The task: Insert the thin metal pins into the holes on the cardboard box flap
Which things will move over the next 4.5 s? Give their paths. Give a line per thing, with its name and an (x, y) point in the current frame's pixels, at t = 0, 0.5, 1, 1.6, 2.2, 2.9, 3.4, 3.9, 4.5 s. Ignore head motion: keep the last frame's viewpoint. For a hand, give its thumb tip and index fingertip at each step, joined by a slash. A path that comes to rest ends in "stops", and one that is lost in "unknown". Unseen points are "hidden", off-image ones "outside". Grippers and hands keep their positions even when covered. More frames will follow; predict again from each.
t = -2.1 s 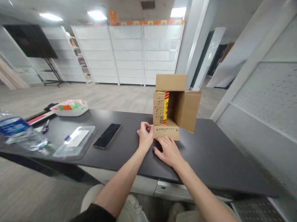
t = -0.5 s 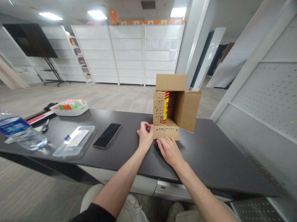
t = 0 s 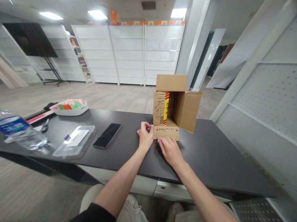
thin metal pin: (158, 142) (160, 135) (161, 129) (161, 129) (159, 130) (160, 131) hidden hidden hidden
right hand: (159, 141)/(157, 142) (164, 137)/(160, 136) (165, 130)/(161, 128) (165, 130)/(161, 128) (161, 132)/(159, 130) stops

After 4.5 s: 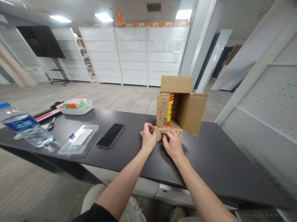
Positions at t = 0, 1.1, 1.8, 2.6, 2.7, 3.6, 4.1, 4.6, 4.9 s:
right hand: (165, 136)/(162, 134) (158, 150)/(158, 146) (159, 151)/(158, 146) (159, 150)/(158, 147) (159, 150)/(158, 147) (163, 143)/(161, 145) (169, 133)/(166, 133) stops

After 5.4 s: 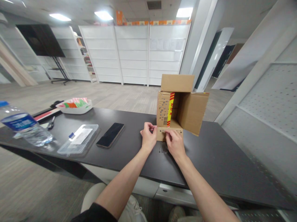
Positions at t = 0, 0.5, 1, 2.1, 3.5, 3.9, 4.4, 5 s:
right hand: (168, 134)/(164, 133) (167, 135)/(164, 133) (166, 142)/(163, 141) (160, 151)/(160, 144) (160, 151)/(160, 147) (159, 151)/(160, 147) (160, 149)/(160, 147) (161, 147)/(161, 148)

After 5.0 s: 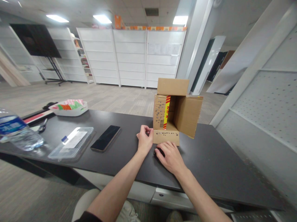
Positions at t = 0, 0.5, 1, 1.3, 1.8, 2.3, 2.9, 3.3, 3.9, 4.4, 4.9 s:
thin metal pin: hidden (158, 145) (162, 139) (163, 138) (162, 136) (162, 136) (162, 133) (161, 133) (161, 133) hidden hidden
right hand: (157, 150)/(157, 151) (161, 147)/(159, 145) (167, 144)/(163, 142) (167, 143)/(163, 142) (167, 142)/(163, 141) (166, 141)/(162, 138) (164, 135)/(161, 133) stops

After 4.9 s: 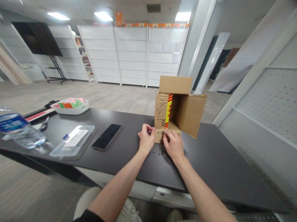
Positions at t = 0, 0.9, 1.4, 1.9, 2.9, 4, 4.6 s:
left hand: (154, 129)/(151, 129) (154, 129)/(151, 130) (153, 129)/(151, 130) (153, 130)/(151, 130) (148, 128)/(148, 129) (148, 131)/(151, 131) (149, 131)/(151, 131)
right hand: (165, 135)/(163, 133) (166, 137)/(164, 137) (157, 151)/(157, 148) (156, 152)/(157, 149) (155, 152)/(157, 150) (162, 143)/(160, 145) (171, 128)/(168, 128)

